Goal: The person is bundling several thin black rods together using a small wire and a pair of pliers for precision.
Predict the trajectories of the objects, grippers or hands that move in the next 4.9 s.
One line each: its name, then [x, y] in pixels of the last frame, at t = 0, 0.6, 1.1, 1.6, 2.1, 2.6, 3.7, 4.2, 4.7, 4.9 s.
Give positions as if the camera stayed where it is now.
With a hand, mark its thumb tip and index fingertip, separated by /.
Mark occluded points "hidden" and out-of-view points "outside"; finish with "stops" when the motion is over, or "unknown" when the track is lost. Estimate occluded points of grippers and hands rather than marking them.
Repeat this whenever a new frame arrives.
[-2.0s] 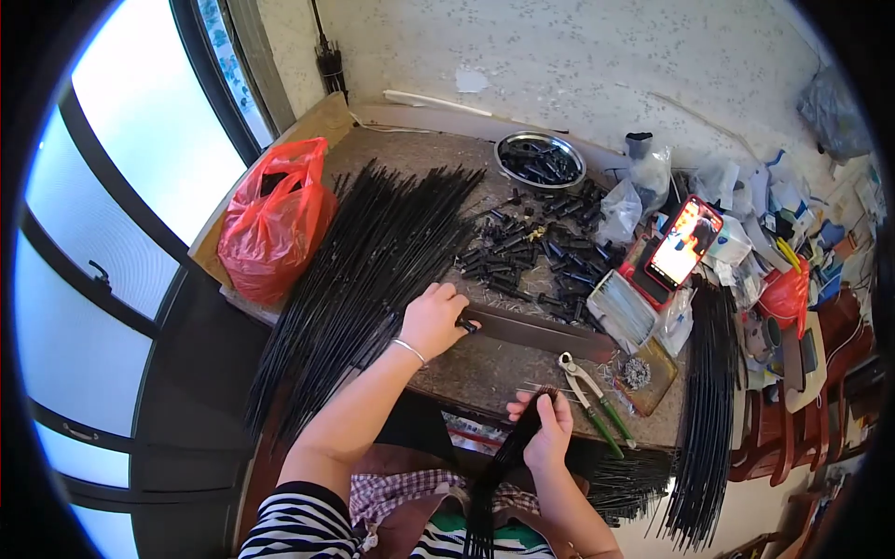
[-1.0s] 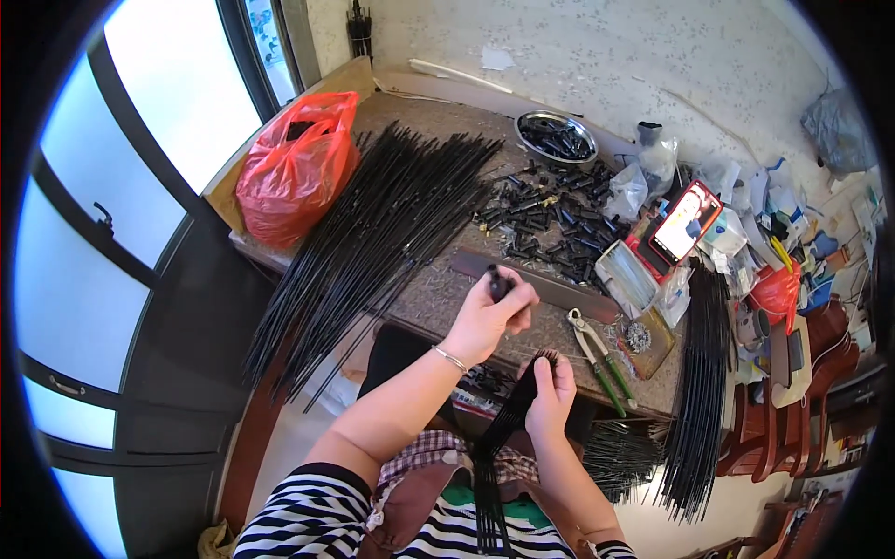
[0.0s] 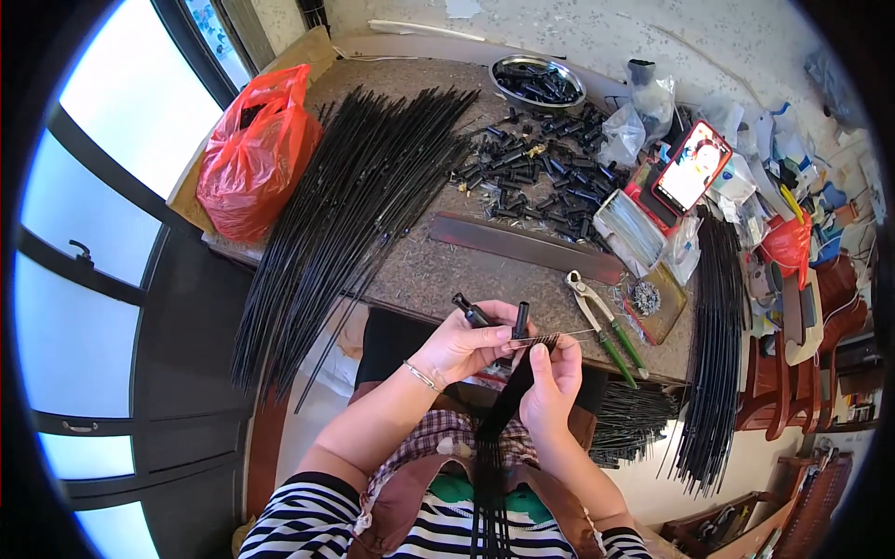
black plastic slotted tube: [522, 320] [520, 322] [516, 324] [515, 315] [506, 329] [487, 351] [497, 331] [512, 324] hidden hidden
black plastic sleeve: [471, 312] [470, 314] [475, 342] [483, 336] [463, 323] [447, 323] [459, 309] [516, 281] [520, 292] [514, 297]
left hand: [517, 343]/[527, 328] [515, 343]/[521, 331] [518, 360]/[522, 337] [515, 349]/[516, 330] [501, 363]/[504, 350] [490, 371]/[493, 361] [491, 341]/[504, 330] [525, 328]/[539, 303] [521, 334]/[532, 313] [516, 341]/[521, 323]
right hand: [542, 363]/[557, 353] [543, 359]/[557, 348] [536, 357]/[548, 349] [536, 351]/[536, 354] [522, 363]/[506, 361] [506, 376]/[495, 373] [516, 368]/[508, 364] [522, 365]/[521, 368] stops

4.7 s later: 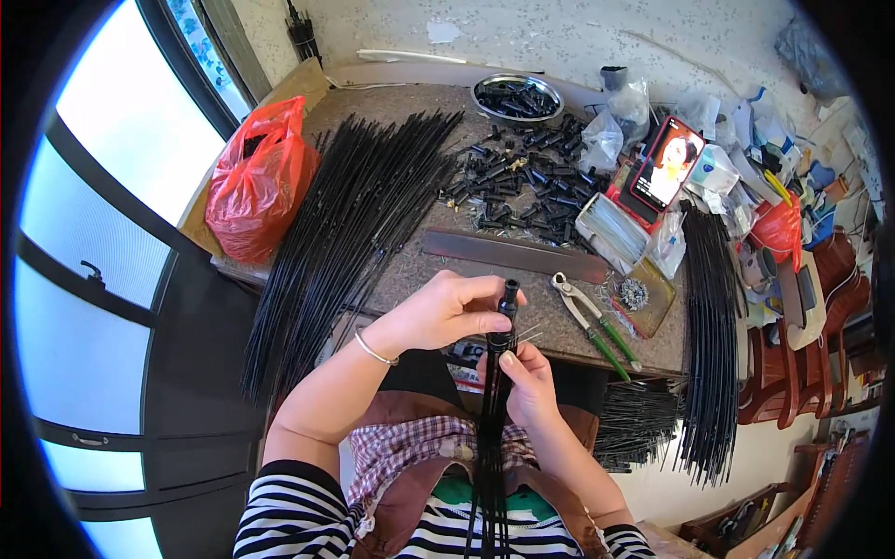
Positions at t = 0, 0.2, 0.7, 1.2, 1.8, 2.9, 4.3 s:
bundle of thin black rods: [491, 436] [492, 434] [491, 434] [493, 435] [519, 368] [488, 354] [512, 330]
black plastic sleeve: [509, 299] [505, 305] [512, 325] [547, 345] [563, 301] [499, 315] [539, 319]
left hand: [513, 337]/[522, 317] [509, 345]/[513, 328] [507, 380]/[520, 346] [532, 388]/[537, 363] [534, 402]/[542, 311] [511, 386]/[519, 345] [551, 378]/[550, 322]
right hand: [517, 370]/[516, 373] [519, 367]/[517, 372] [526, 376]/[525, 373] [551, 387]/[540, 372] [555, 354]/[564, 337] [505, 378]/[527, 350] [598, 387]/[601, 358]

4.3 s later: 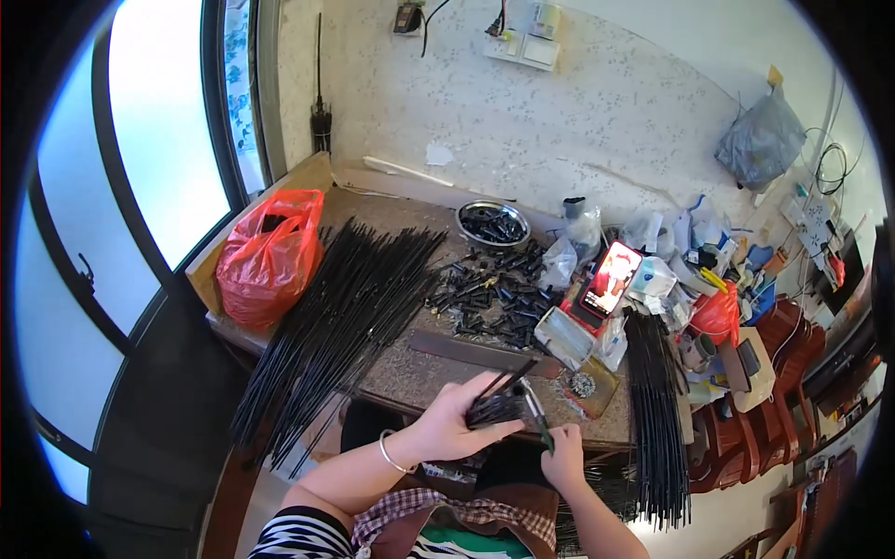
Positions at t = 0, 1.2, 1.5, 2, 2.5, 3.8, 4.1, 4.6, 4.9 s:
bundle of thin black rods: [492, 405] [466, 381] [458, 365] [464, 365] [461, 362] [418, 370] [452, 368] [445, 370] [462, 380]
green-handled pliers: [538, 415] [515, 465] [518, 434] [502, 456] [500, 448] [508, 417] [497, 462] [491, 451] [514, 455]
black plastic sleeve: [513, 397] [497, 353] [491, 338] [497, 337] [471, 320] [430, 338] [473, 348] [463, 352] [490, 358]
left hand: [522, 441]/[521, 399] [506, 471]/[517, 375] [506, 465]/[504, 362] [511, 460]/[514, 367] [528, 429]/[509, 386] [451, 405]/[452, 384] [485, 414]/[490, 381] [503, 417]/[488, 382] [513, 457]/[501, 382]
right hand: [555, 467]/[557, 442] [533, 523]/[519, 510] [560, 478]/[558, 457] [515, 506]/[508, 480] [496, 499]/[493, 490] [573, 480]/[569, 453] [532, 505]/[511, 502] [509, 511]/[498, 485] [534, 500]/[524, 481]

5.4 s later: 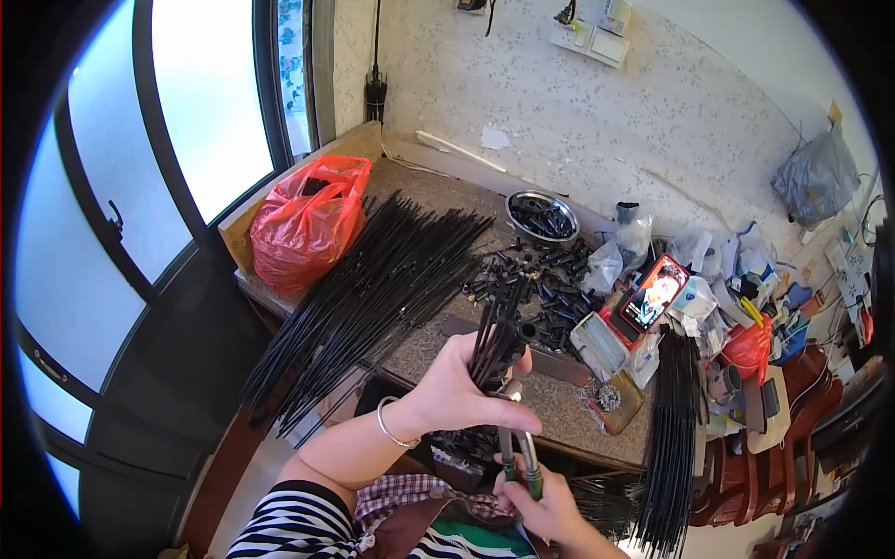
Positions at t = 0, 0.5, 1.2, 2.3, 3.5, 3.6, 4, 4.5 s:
bundle of thin black rods: [491, 358] [502, 379] [493, 379] [553, 423] [494, 385] [494, 388] [500, 391] [484, 383]
green-handled pliers: [519, 447] [522, 448] [599, 369] [654, 421] [531, 468] [537, 466] [539, 458] [532, 443]
black plastic sleeve: [517, 340] [515, 361] [501, 371] [580, 416] [511, 369] [513, 371] [524, 383] [497, 366]
left hand: [541, 446]/[533, 387] [553, 433]/[536, 397] [539, 435]/[534, 393] [584, 469]/[572, 385] [547, 449]/[541, 402] [549, 442]/[536, 406] [555, 436]/[537, 396] [542, 422]/[528, 386]
right hand: [517, 503]/[512, 475] [493, 507]/[489, 498] [611, 419]/[614, 408] [566, 451]/[592, 438] [545, 517]/[522, 480] [550, 518]/[528, 485] [548, 500]/[546, 464] [539, 488]/[541, 464]

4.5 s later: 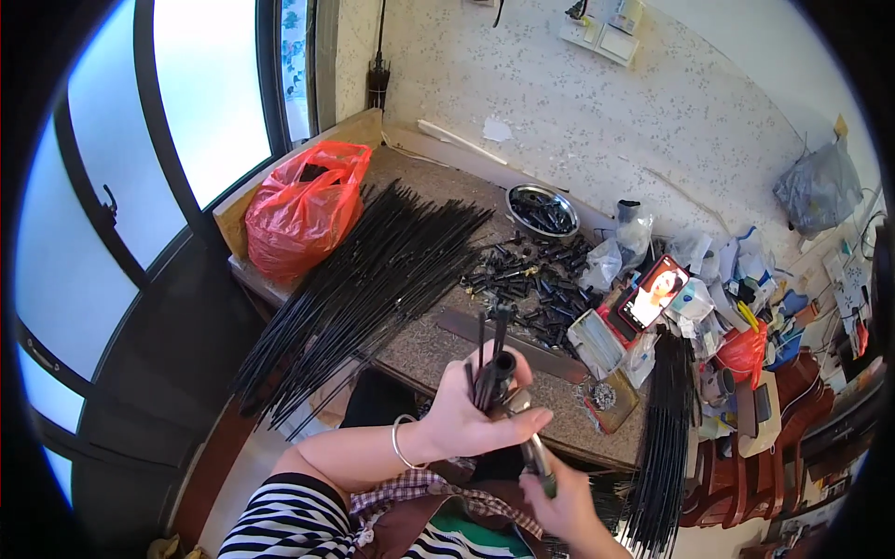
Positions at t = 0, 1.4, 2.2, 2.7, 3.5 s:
bundle of thin black rods: [488, 384] [577, 462] [549, 414] [554, 406] [530, 436]
green-handled pliers: [534, 447] [581, 403] stops
black plastic end cap: hidden hidden hidden [510, 273] [557, 403]
left hand: [546, 426]/[533, 389] [480, 456]/[481, 479] [579, 439]/[576, 419] [512, 289]/[514, 288] [549, 411]/[562, 400]
right hand: [536, 491]/[540, 466] [720, 480]/[698, 449] [598, 436]/[595, 423] [620, 392]/[616, 384] [567, 438]/[574, 422]

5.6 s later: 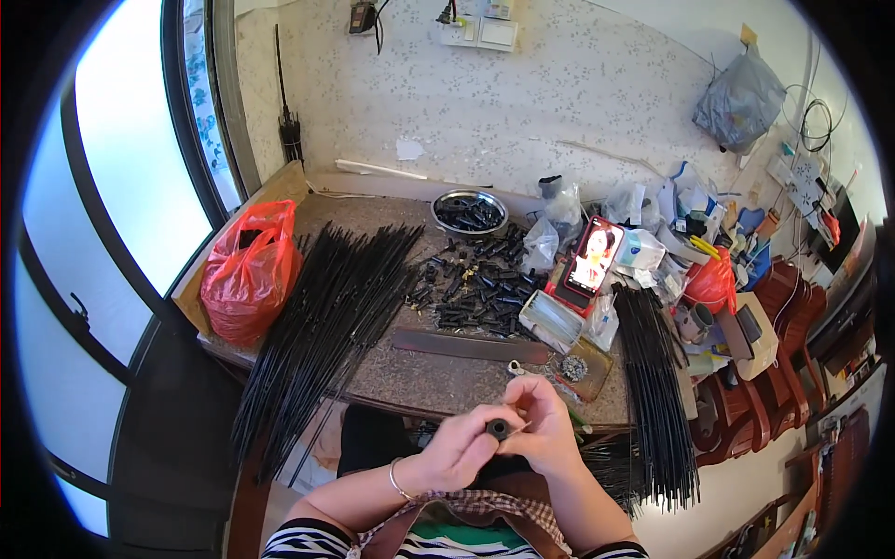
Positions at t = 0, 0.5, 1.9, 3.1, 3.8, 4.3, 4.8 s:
bundle of thin black rods: [495, 444] [483, 435] [435, 418] [453, 403] [452, 413] [447, 413] [459, 421]
green-handled pliers: [543, 391] [543, 391] [490, 452] [525, 417] [491, 457] [556, 354] [582, 356]
black plastic end cap: [496, 429] [484, 414] hidden [452, 382] [448, 396] [446, 402] [460, 410]
left hand: [514, 457]/[518, 435] [496, 432]/[501, 428] [457, 388]/[490, 381] [523, 440]/[502, 391] [503, 411]/[491, 402] [502, 433]/[493, 401] [511, 439]/[507, 416]
right hand: [502, 455]/[516, 408] [515, 447]/[524, 437] [531, 498]/[518, 492] [557, 460]/[564, 431] [495, 509]/[483, 501] [581, 396]/[585, 381] [590, 388]/[597, 377]

